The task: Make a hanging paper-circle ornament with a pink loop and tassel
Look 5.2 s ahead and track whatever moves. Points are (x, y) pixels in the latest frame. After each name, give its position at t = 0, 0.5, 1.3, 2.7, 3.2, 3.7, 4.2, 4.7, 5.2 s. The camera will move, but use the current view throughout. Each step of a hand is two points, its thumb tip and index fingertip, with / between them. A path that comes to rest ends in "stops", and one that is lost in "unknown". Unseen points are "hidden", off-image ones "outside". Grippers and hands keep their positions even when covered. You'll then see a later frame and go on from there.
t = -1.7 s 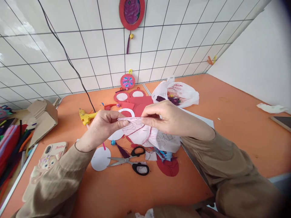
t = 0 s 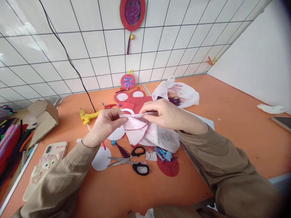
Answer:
pale pink patterned cloth: (148, 132) (148, 132) (148, 133) (148, 133) (148, 129) (131, 135) (147, 136) (157, 100) (151, 121)
left hand: (130, 119)/(127, 122) (131, 119)/(127, 124) (129, 121)/(129, 120) (129, 123)/(125, 121) (123, 108)/(119, 121) (130, 128)/(123, 137) (130, 126)/(116, 138) (135, 86)/(141, 91) (129, 128)/(139, 123)

